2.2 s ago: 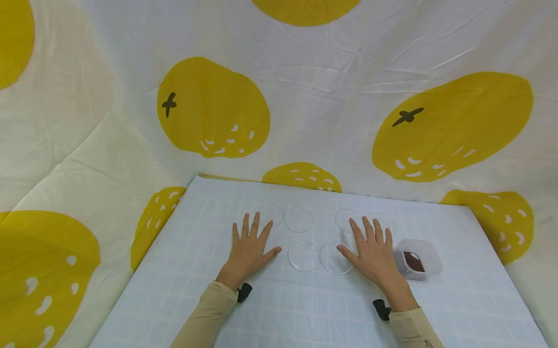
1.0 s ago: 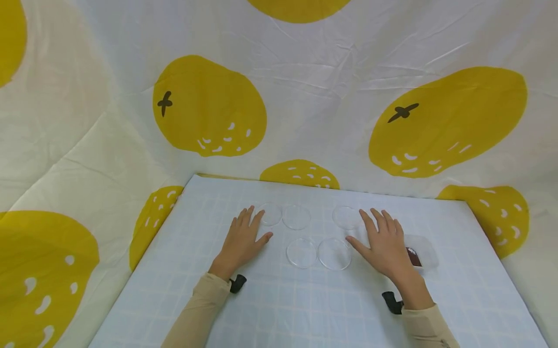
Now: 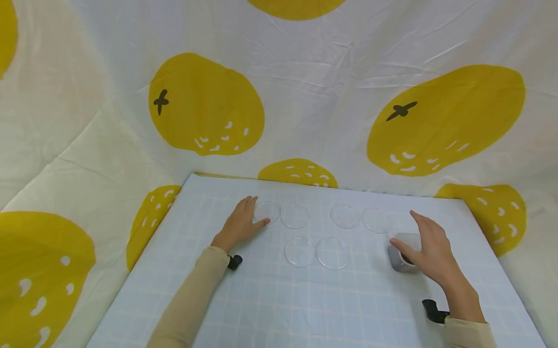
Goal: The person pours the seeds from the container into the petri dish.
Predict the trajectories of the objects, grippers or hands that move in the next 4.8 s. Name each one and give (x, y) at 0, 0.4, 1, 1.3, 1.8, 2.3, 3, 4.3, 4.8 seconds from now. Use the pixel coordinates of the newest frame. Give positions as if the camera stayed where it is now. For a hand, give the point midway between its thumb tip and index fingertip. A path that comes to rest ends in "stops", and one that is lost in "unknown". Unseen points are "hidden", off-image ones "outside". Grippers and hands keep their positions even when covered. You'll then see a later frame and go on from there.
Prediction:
clear square plastic seed container: (410, 251) (410, 251) (410, 251) (412, 252) (413, 252) (409, 248) (384, 230) (315, 197) (298, 189)
right hand: (404, 229) (415, 236) (416, 249) (417, 251) (417, 252) (414, 248) (390, 230) (322, 196) (303, 189)

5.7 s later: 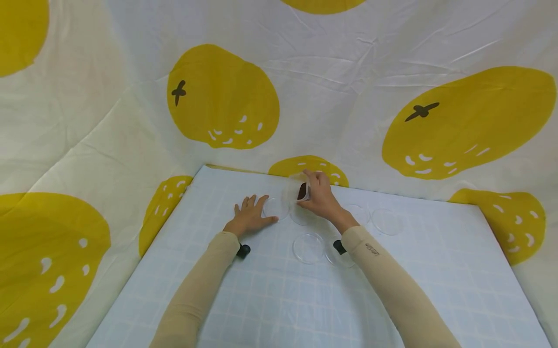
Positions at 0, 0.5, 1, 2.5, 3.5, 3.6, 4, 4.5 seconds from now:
clear square plastic seed container: (297, 189) (294, 192) (293, 192) (289, 194) stops
right hand: (300, 188) (297, 191) (294, 193) (287, 195) stops

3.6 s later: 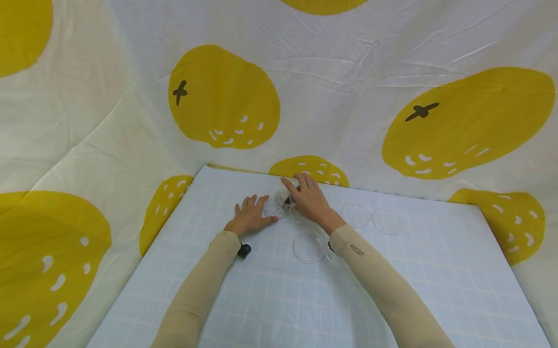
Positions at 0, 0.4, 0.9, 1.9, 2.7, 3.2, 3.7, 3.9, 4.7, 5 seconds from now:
clear square plastic seed container: (288, 195) (288, 195) (287, 195) (287, 194) (287, 194) (287, 194) (287, 195) (288, 193) (296, 188) (301, 189)
right hand: (287, 191) (287, 190) (287, 191) (286, 190) (285, 190) (285, 190) (286, 189) (287, 189) (295, 187) (301, 187)

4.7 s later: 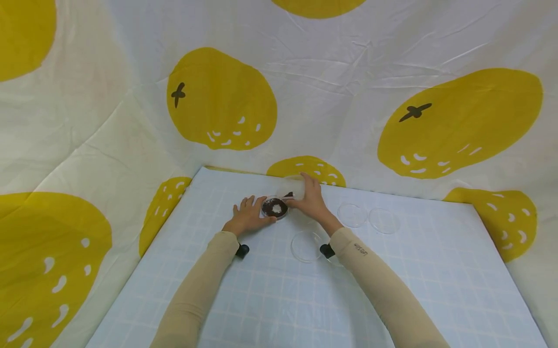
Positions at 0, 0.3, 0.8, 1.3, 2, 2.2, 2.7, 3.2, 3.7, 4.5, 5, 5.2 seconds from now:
clear square plastic seed container: (293, 189) (298, 189) (309, 191) (334, 196) (383, 220) (394, 227) (406, 239) (409, 246) stops
right hand: (293, 187) (298, 187) (311, 188) (338, 196) (387, 219) (400, 227) (415, 238) (417, 245) (419, 248) (419, 248) (424, 241) (427, 237)

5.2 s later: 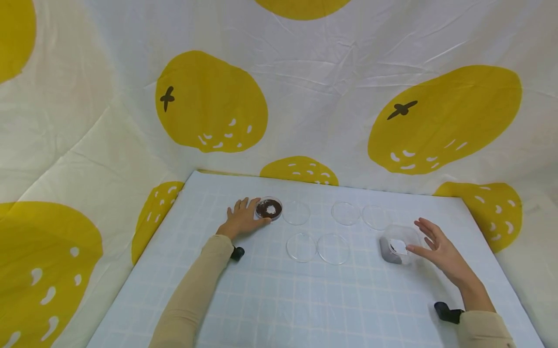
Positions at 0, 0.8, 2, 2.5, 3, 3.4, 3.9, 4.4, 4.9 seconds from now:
right hand: (418, 232) (391, 208) (308, 199) (302, 207) (302, 211) stops

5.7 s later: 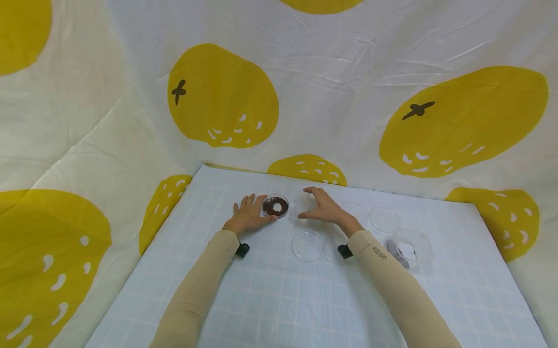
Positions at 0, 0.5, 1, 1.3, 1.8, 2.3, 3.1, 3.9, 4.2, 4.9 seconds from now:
clear round petri dish lid: (302, 206) (297, 201) (284, 198) (278, 199) (272, 201) (271, 203) (271, 205) stops
right hand: (301, 204) (292, 199) (280, 197) (275, 198) (269, 199) (267, 201) (267, 204) (266, 205) (267, 205) (285, 199)

